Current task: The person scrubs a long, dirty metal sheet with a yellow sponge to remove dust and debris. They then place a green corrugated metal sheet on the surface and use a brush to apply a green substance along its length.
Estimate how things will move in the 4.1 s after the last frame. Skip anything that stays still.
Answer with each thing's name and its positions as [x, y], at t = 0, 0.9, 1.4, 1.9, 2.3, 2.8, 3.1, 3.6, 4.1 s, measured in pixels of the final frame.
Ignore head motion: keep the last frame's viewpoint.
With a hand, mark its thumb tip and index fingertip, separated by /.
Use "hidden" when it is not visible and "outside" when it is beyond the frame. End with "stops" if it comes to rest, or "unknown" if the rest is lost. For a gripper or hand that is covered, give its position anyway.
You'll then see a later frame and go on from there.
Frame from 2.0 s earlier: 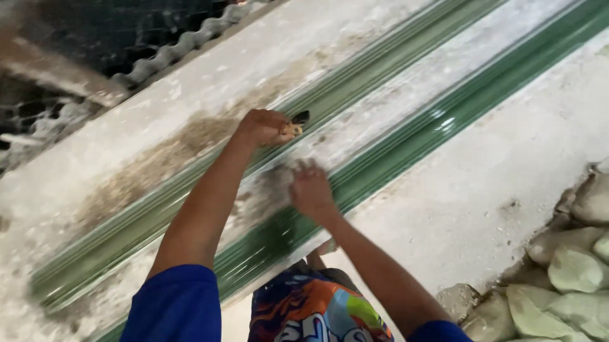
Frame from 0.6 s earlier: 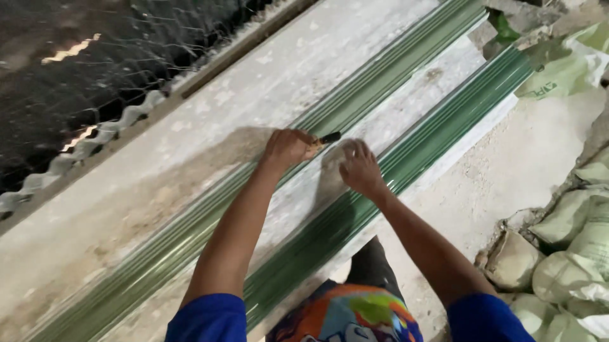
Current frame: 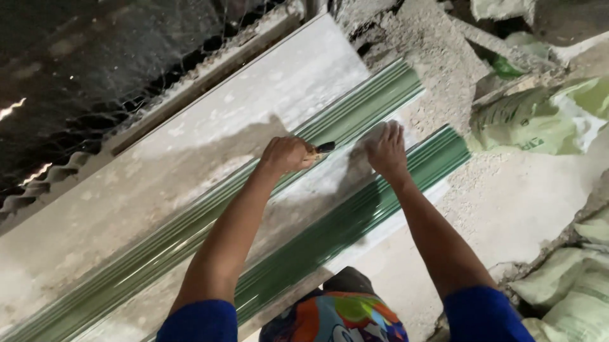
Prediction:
paintbrush with black-tipped yellow handle: [315, 151] [408, 66] [414, 50] [423, 34] [400, 18] [364, 69] [350, 92] [268, 154] [119, 266]
left hand: [311, 160]/[307, 156] [401, 72]/[398, 68] [404, 61]/[399, 57] [418, 47]/[410, 47] [408, 25]/[398, 33] [371, 72]/[360, 79] [362, 93]/[350, 98] [273, 161]/[268, 162] [121, 273]/[121, 265]
right hand: [358, 143]/[383, 123] [358, 131]/[381, 113] [358, 130]/[380, 106] [361, 140]/[380, 110] [354, 136]/[381, 111] [367, 132]/[392, 103] [415, 117]/[431, 92] [349, 148]/[368, 128] [219, 243]/[241, 212]

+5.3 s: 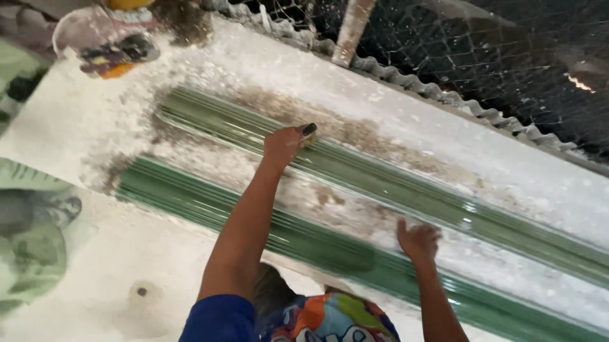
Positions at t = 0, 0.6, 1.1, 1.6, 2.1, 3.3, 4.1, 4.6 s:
paintbrush with black-tipped yellow handle: [306, 136] [237, 98] [186, 82] [225, 106] [309, 135] outside outside outside
left hand: [305, 143]/[307, 130] [235, 105]/[231, 102] [191, 87]/[187, 79] [233, 109]/[234, 110] [313, 143]/[309, 141] outside outside outside
right hand: [400, 219]/[429, 227] [330, 182]/[369, 192] [328, 180]/[367, 190] [342, 200]/[373, 205] [334, 202]/[351, 192] outside outside outside

